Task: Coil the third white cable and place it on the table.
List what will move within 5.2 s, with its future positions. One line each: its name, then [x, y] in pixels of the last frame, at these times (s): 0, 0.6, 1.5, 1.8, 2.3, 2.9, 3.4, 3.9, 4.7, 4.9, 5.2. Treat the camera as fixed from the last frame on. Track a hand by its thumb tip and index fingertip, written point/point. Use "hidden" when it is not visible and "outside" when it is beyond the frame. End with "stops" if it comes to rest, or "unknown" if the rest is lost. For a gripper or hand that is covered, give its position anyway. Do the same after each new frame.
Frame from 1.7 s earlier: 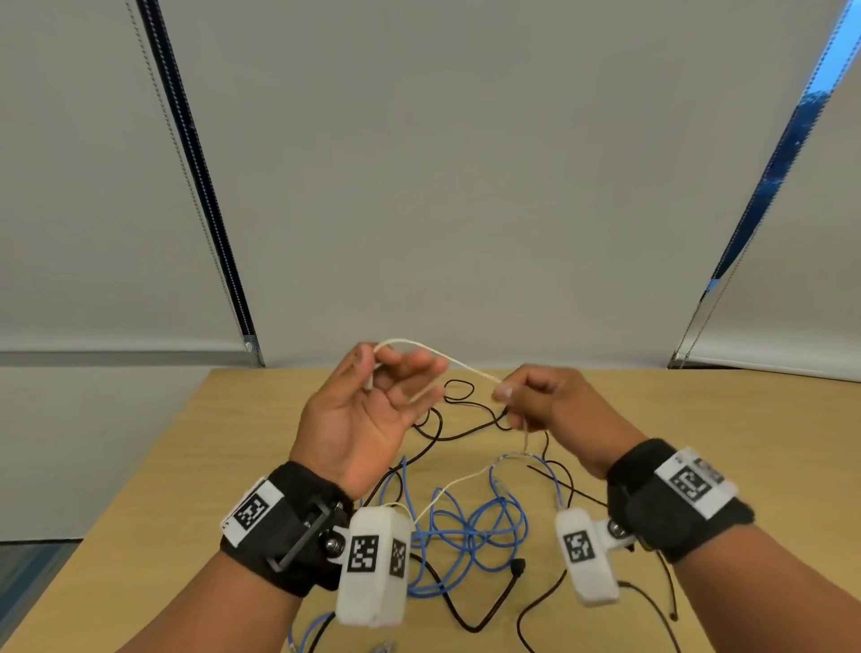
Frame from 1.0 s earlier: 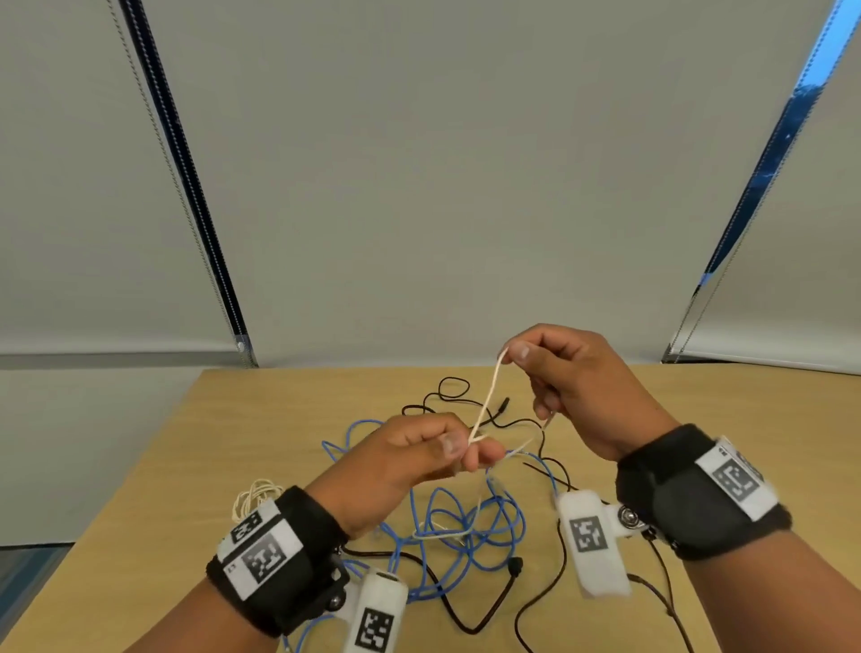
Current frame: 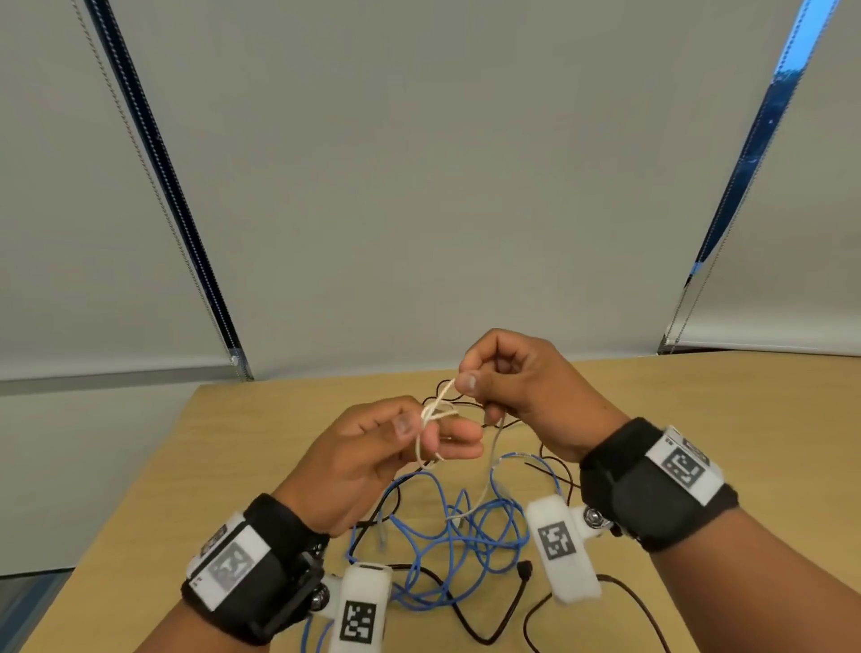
white USB cable: [439, 417] [402, 415] [437, 433] [440, 436] [427, 425] [424, 460] [417, 451] [419, 455] [419, 444] [433, 459] [439, 456]
left hand: [422, 414]/[438, 445] [390, 371]/[409, 365] [420, 404]/[434, 431] [431, 409]/[445, 427] [414, 411]/[436, 412] [398, 440]/[403, 453] [398, 440]/[414, 458] [406, 442]/[422, 450] [410, 450]/[407, 440] [432, 462]/[433, 420] [433, 450]/[439, 427]
right hand: [459, 380]/[465, 379] [417, 445]/[389, 453] [466, 388]/[455, 410] [457, 415]/[453, 422] [426, 446]/[417, 444] [453, 446]/[447, 464] [457, 456]/[457, 463] [439, 454]/[433, 448] [471, 443]/[450, 474] [460, 448]/[456, 465] [475, 436]/[460, 427]

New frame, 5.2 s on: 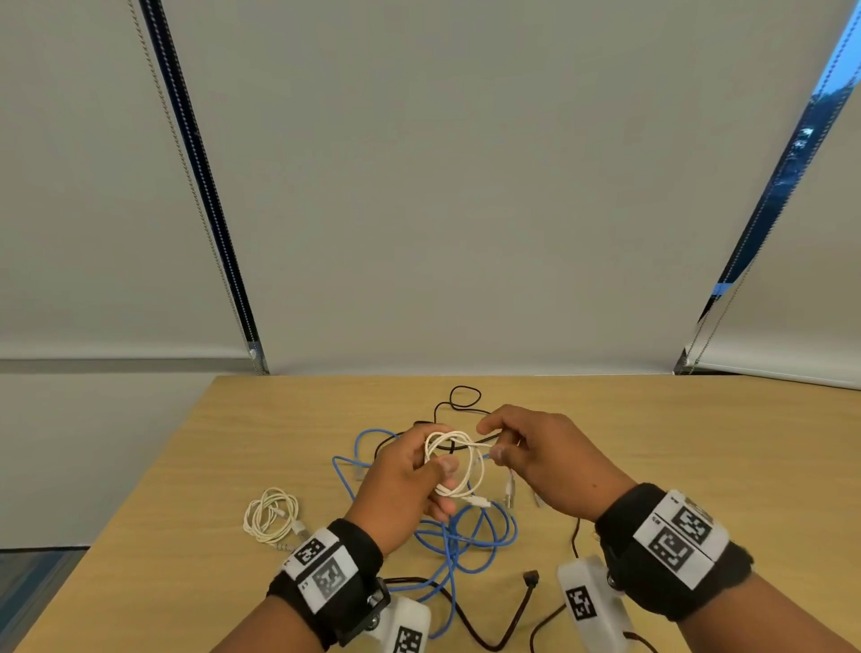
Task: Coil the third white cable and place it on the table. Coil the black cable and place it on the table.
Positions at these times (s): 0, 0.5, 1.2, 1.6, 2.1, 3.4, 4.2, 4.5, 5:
white USB cable: [455, 463] [467, 467] [467, 468] [460, 477] [458, 480] [361, 492] [263, 530] stops
thick black cable: [457, 609] [457, 609] [457, 609] [457, 609] [457, 609] [457, 609] [413, 607] [433, 582] [465, 440]
left hand: [449, 457]/[456, 434] [475, 484]/[469, 443] [449, 459]/[459, 437] [436, 466]/[449, 450] [444, 482]/[446, 457] [339, 474]/[351, 483] [357, 483]/[367, 463] [484, 431]/[501, 398] [400, 322]/[414, 313]
right hand: [492, 446]/[477, 435] [492, 445]/[482, 443] [478, 450]/[457, 445] [448, 475]/[438, 454] [471, 461]/[460, 441] [476, 509]/[466, 506] [514, 527]/[499, 517] [491, 442]/[500, 425] [489, 479]/[485, 489]

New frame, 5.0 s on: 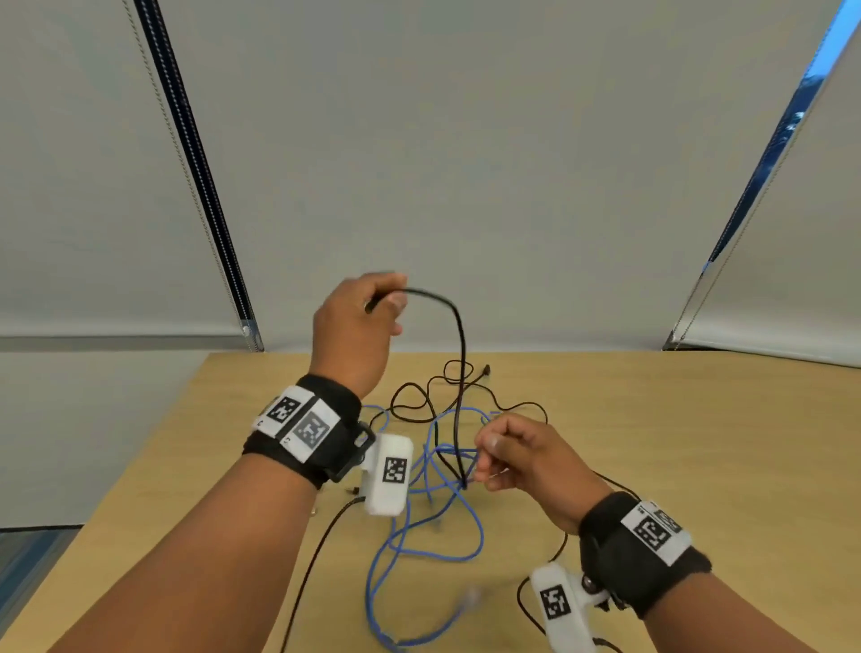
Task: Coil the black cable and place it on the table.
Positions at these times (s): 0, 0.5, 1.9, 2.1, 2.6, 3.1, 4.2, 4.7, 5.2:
thick black cable: [461, 377] [476, 380] [523, 329] [544, 297] [528, 389] [540, 341] [626, 374] [489, 433] [518, 392]
left hand: [396, 289]/[409, 280] [426, 330]/[428, 297] [463, 407]/[473, 409] [456, 424]/[460, 430] [446, 356]/[465, 361] [479, 399]/[484, 406] [464, 343]/[492, 362] [460, 353]/[475, 351] [481, 346]/[479, 381]
right hand: [482, 440]/[478, 449] [456, 422]/[453, 440] [509, 314]/[503, 322] [557, 233]/[548, 245] [507, 330]/[493, 307] [511, 288]/[508, 296] [587, 302]/[588, 310] [483, 438]/[485, 442] [511, 335]/[508, 353]

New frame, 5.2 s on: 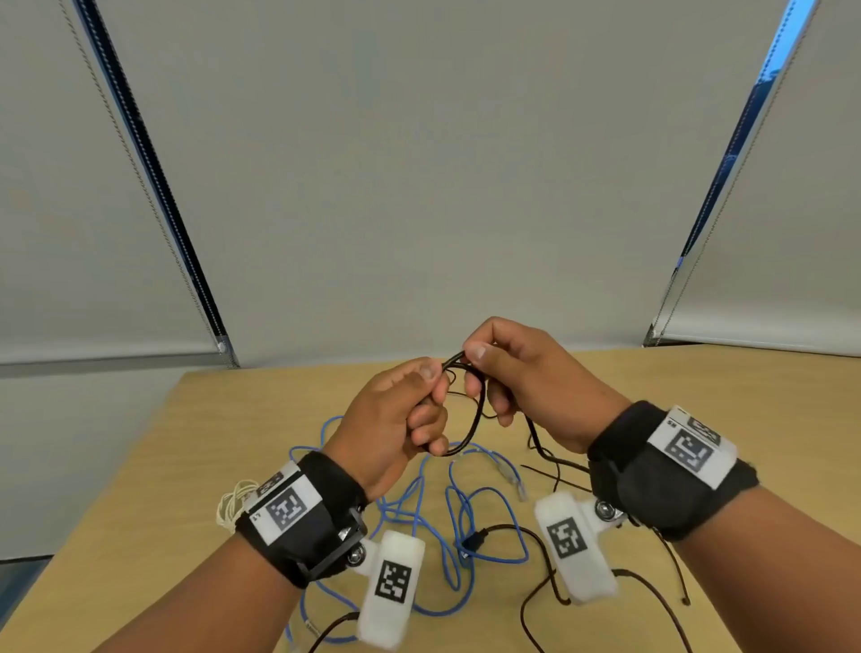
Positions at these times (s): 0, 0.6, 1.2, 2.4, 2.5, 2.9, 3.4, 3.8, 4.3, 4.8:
thick black cable: [471, 411] [426, 402] [460, 411] [440, 423] [438, 422] [435, 429] [434, 439] [438, 414] [427, 405] [441, 443]
left hand: [441, 361]/[440, 397] [352, 291]/[366, 306] [441, 363]/[442, 404] [433, 389]/[433, 414] [420, 377]/[421, 404] [417, 386]/[425, 411] [415, 393]/[424, 423] [404, 381]/[415, 408] [393, 384]/[411, 394] [428, 416]/[437, 391]
right hand: [472, 347]/[470, 366] [460, 436]/[451, 444] [466, 348]/[450, 360] [462, 386]/[467, 405] [465, 379]/[467, 414] [463, 379]/[464, 420] [459, 383]/[450, 391] [456, 371]/[447, 389] [443, 434]/[432, 414] [456, 416]/[465, 441]

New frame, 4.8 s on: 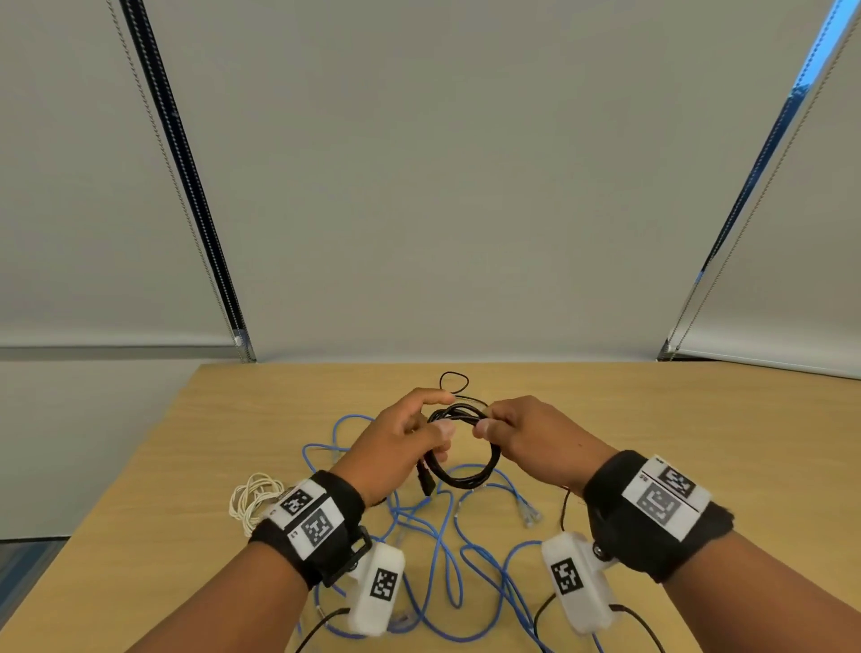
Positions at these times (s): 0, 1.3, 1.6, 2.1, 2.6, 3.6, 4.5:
thick black cable: [460, 446] [449, 456] [452, 463] [452, 457] [469, 433] [450, 463] [445, 469]
left hand: [448, 419]/[458, 395] [433, 422]/[440, 428] [443, 428]/[446, 420] [448, 426]/[438, 424] [426, 455]/[438, 456] [434, 453]/[424, 432] [441, 467]/[444, 465]
right hand: [476, 420]/[484, 446] [474, 426]/[468, 435] [465, 446]/[456, 458] [473, 438]/[462, 441] [496, 409]/[484, 405] [474, 468]/[474, 459] [464, 464]/[470, 442]

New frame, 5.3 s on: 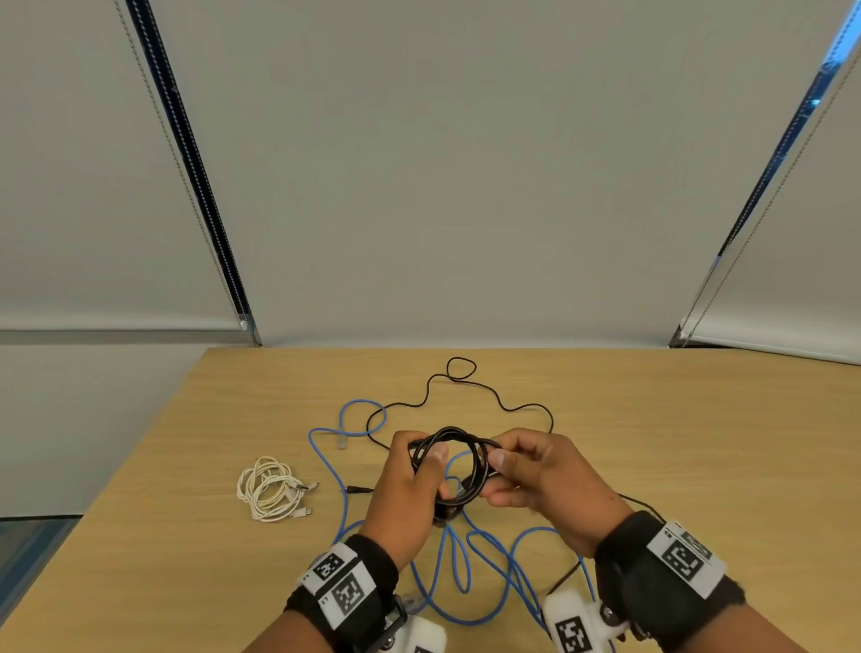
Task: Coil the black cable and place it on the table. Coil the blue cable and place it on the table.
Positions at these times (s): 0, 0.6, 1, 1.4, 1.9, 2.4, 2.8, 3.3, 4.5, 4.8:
thick black cable: [451, 467] [456, 451] [473, 463] [437, 463] [269, 472] [260, 498] [260, 498] [260, 498] hidden hidden
blue ethernet cable: [461, 541] [461, 541] [461, 541] [461, 541] [389, 543] [382, 525] [416, 463] [497, 439] [479, 429] [487, 420]
left hand: [442, 442]/[440, 441] [440, 427]/[445, 423] [460, 452]/[459, 451] [417, 443]/[424, 455] [250, 452]/[261, 448] [252, 466]/[243, 458] [415, 420]/[422, 408] [475, 407]/[490, 411] [400, 313]/[417, 328] [386, 291]/[409, 291]
right hand: [489, 454]/[483, 463] [502, 425]/[471, 436] [497, 417]/[473, 436] [453, 439]/[444, 448] [409, 463]/[399, 474] [409, 454]/[405, 467] [443, 332]/[438, 347] [539, 288]/[526, 299] [482, 421]/[471, 402] [498, 408]/[484, 409]

